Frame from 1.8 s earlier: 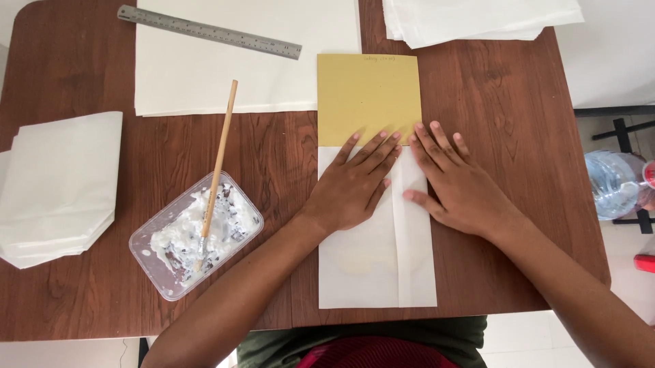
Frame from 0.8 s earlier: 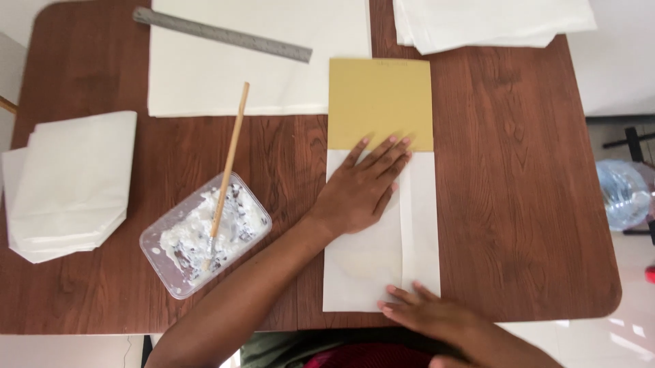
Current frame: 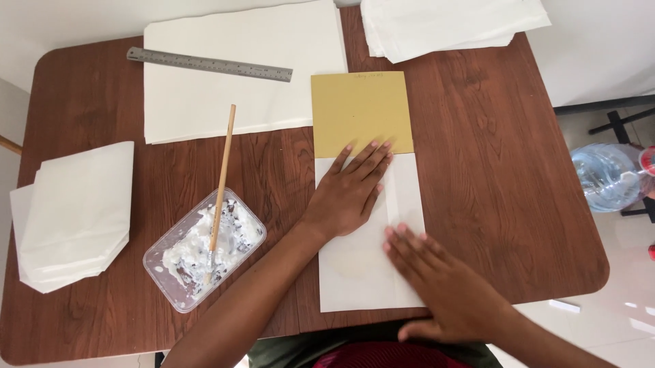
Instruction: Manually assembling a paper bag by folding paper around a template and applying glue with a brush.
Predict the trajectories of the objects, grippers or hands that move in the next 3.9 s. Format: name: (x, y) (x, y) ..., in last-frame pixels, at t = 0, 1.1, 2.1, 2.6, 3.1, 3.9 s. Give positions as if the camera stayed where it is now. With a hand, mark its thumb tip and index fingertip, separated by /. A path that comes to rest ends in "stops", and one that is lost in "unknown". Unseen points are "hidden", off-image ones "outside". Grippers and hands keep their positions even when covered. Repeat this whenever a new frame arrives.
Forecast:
wooden glue brush: (221, 190) (221, 190) (221, 190) (221, 190) (221, 190) (282, 213)
folded white paper sheet: (369, 233) (371, 235) (378, 239) (384, 236) (384, 243) (385, 236)
left hand: (381, 185)/(392, 154) (366, 187)/(374, 172) (366, 191)/(373, 172) (370, 197)/(374, 177) (376, 200)/(377, 191) (394, 203)/(392, 167)
right hand: (391, 342)/(384, 246) (437, 287)/(422, 267) (464, 280)/(462, 259) (487, 271)/(490, 249) (244, 155)/(244, 162) (278, 219)/(276, 212)

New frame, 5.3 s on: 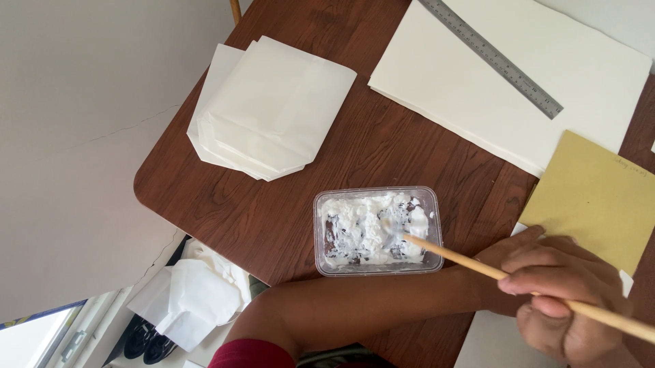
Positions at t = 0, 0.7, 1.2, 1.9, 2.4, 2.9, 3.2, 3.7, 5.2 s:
wooden glue brush: (532, 286) (560, 259) (645, 243) outside outside outside outside outside outside
folded white paper sheet: (512, 332) (519, 335) (531, 329) (542, 344) (551, 346) (561, 343) (564, 340) (564, 342) (558, 341)
left hand: (552, 312)/(551, 278) (504, 242)/(501, 258) (554, 321)/(575, 268) (566, 329)/(581, 273) (571, 331)/(587, 266) (584, 331)/(604, 266) (587, 330)/(602, 264) (587, 331)/(602, 266) (582, 342)/(603, 265)
right hand: (552, 308)/(523, 278) (590, 269)/(549, 257) outside outside outside outside outside outside outside

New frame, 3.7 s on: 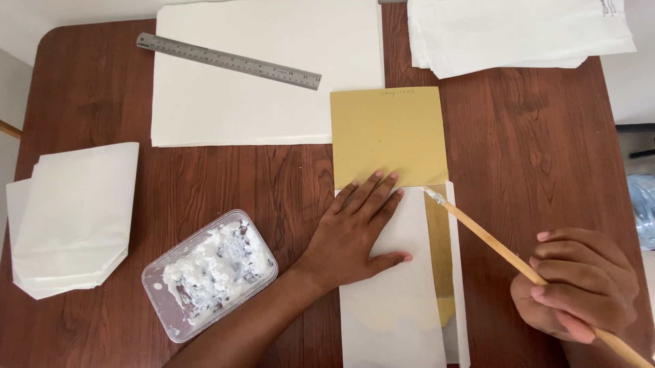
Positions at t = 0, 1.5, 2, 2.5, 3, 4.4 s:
wooden glue brush: (522, 267) (516, 274) (541, 269) (541, 260) (527, 278) (533, 271)
left hand: (412, 256)/(401, 192) (414, 267)/(401, 191) (414, 267)/(400, 191) (414, 266)/(400, 191) (415, 266)/(401, 190) (416, 278)/(401, 189)
right hand: (585, 332)/(542, 287) (559, 315)/(524, 285) (561, 254)/(574, 286) (611, 320)/(562, 271) (595, 330)/(545, 295) (593, 327)/(565, 295)

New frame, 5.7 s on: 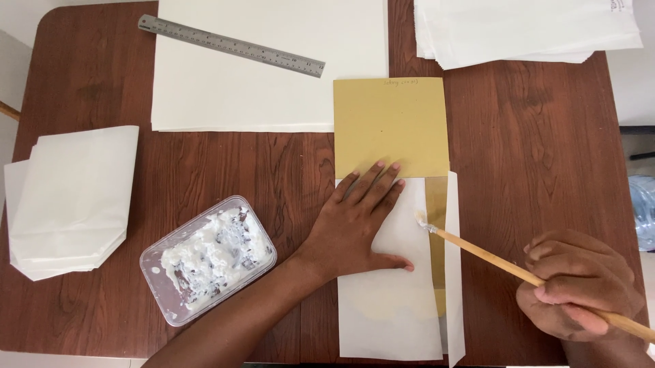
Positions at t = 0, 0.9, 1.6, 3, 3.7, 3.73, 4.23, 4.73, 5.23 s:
wooden glue brush: (527, 276) (558, 248) (543, 254) (559, 278) (548, 280) (541, 275) (555, 307) (548, 305) (545, 309)
left hand: (415, 270)/(403, 181) (411, 285)/(401, 181) (411, 284)/(402, 180) (416, 283)/(405, 181) stops
right hand: (592, 317)/(547, 292) (642, 253)/(596, 247) (627, 279)/(575, 257) (632, 313)/(564, 281) (600, 325)/(563, 300) (567, 295)/(552, 290) (648, 361)/(566, 319) (619, 341)/(554, 314) (606, 343)/(550, 319)

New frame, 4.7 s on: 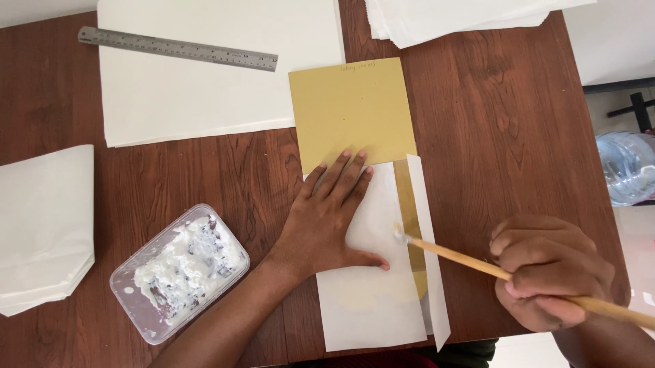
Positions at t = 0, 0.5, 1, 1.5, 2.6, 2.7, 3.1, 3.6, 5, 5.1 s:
wooden glue brush: (509, 278) (507, 282) (408, 218) (353, 182) (344, 218) (339, 225) (382, 175) (486, 174) (449, 192) (459, 206)
folded white paper sheet: (374, 254) (374, 254) (361, 259) (392, 220) (384, 253) (382, 256) (392, 227) (380, 261) (377, 247) (377, 247)
left hand: (390, 269)/(370, 169) (391, 270)/(369, 168) (372, 275)/(350, 176) (413, 241)/(378, 151) (406, 244)/(378, 162) (401, 235)/(377, 163) (418, 254)/(380, 154) (394, 277)/(380, 175) (393, 265)/(374, 164) (394, 264)/(373, 164)

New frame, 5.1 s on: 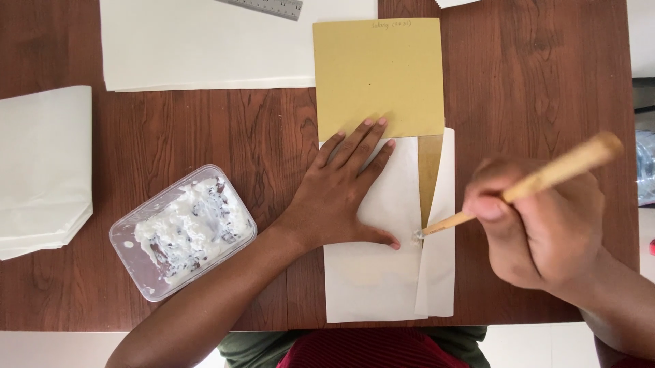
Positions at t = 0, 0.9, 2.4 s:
wooden glue brush: (496, 199) (477, 305) (526, 200)
left hand: (402, 249)/(394, 142) (399, 248)/(389, 144) (402, 271)/(408, 159)
right hand: (482, 201)/(472, 207) (469, 318)/(469, 299) (512, 200)/(497, 205)

